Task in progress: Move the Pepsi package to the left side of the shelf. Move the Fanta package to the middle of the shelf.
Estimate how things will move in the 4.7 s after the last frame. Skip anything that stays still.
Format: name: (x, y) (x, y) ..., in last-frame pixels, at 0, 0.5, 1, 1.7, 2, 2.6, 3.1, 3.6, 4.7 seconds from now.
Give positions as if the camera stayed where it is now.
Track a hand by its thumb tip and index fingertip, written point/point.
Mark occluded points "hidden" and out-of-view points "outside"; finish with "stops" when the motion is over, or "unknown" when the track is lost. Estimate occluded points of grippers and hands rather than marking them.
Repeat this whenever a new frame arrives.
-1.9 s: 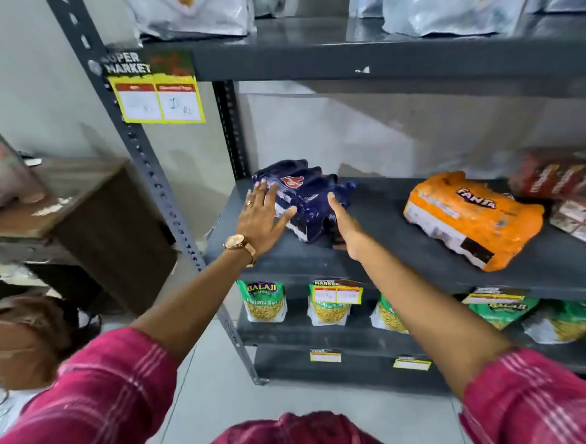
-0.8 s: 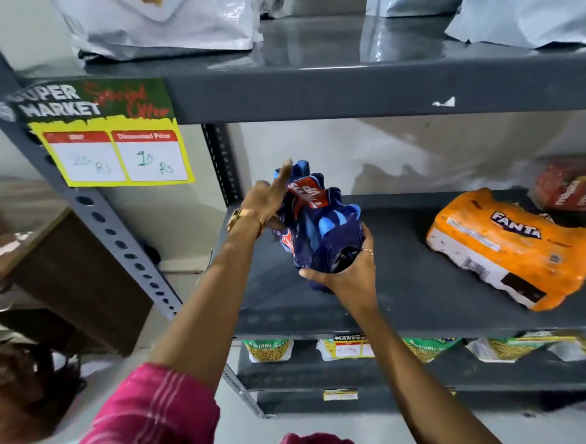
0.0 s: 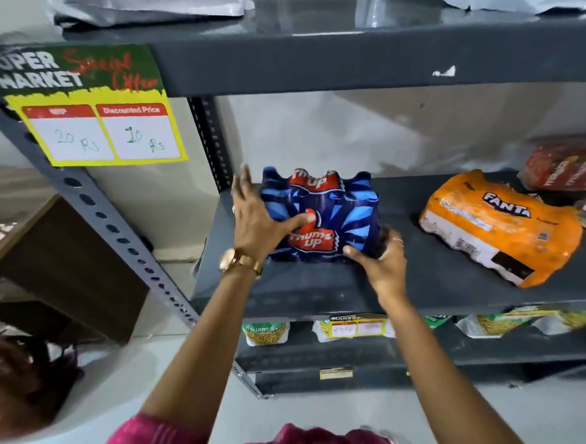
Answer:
blue Thums Up bottle pack: (320, 216) (314, 242) (310, 262) (301, 263) stops
orange Fanta bottle pack: (499, 227) (499, 227) (499, 227) (499, 227) (514, 226) (494, 212) (513, 220) (519, 225) (505, 250)
left hand: (314, 217)/(249, 168) (294, 313)/(256, 264) (280, 315)/(247, 282) (371, 306)/(322, 281) (529, 211)/(494, 188) (475, 173)/(450, 182) outside/(503, 167) (549, 232)/(550, 175) (491, 302)/(455, 279)
right hand: (343, 248)/(371, 231) (340, 323)/(361, 267) (342, 316)/(362, 288) (490, 262)/(512, 246) (576, 223)/(555, 243) (539, 234)/(572, 193) (530, 283)/(553, 226) (552, 258)/(572, 231) (553, 302)/(565, 274)

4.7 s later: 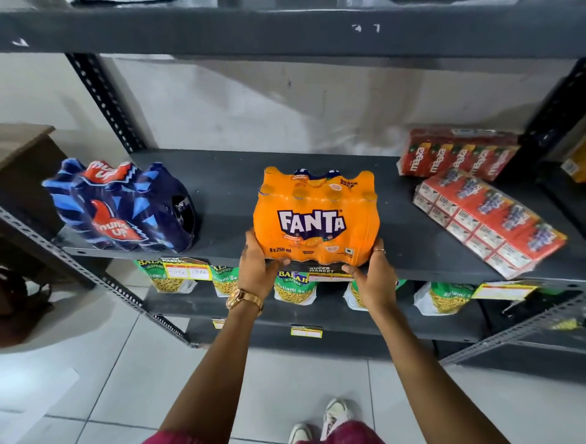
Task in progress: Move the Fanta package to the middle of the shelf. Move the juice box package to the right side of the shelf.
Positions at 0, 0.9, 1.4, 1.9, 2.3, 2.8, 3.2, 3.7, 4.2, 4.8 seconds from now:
orange Fanta bottle pack: (316, 217) (304, 217) stops
red Maaza juice box pack: (489, 222) (481, 227) (476, 228) (466, 218) (462, 220) (461, 223) (449, 231) (449, 245) (449, 245) (439, 251)
left hand: (289, 258)/(264, 237) (477, 176)/(455, 171) (480, 163)/(454, 179) (485, 161)/(456, 179) (536, 219)/(528, 181) (515, 232)/(449, 183) (474, 277)/(430, 245) (446, 273)/(428, 267) (447, 272)/(426, 265) (437, 274)/(420, 264)
right hand: (343, 265)/(365, 243) (525, 235)/(545, 248) (526, 245)/(533, 232) (501, 258)/(529, 221) (468, 289)/(498, 233) (522, 255)/(534, 231) (527, 281)/(546, 244) (537, 279)/(553, 263) (540, 278)/(555, 265) (536, 279)/(550, 260)

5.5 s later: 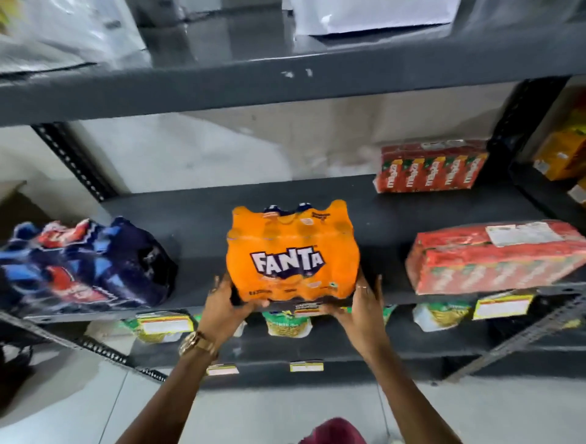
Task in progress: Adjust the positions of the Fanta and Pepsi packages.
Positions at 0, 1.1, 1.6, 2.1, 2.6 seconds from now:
blue Thums Up bottle pack: (90, 265) (90, 265) (150, 259) (136, 259) (82, 266)
left hand: (269, 303)/(242, 272) (229, 327)/(178, 280) (86, 312)/(55, 277) (77, 309)/(59, 284) (58, 308)/(13, 276)
right hand: (315, 307)/(347, 271) (299, 311)/(359, 271) (122, 319)/(164, 274) (133, 308)/(160, 286) (107, 320)/(151, 279)

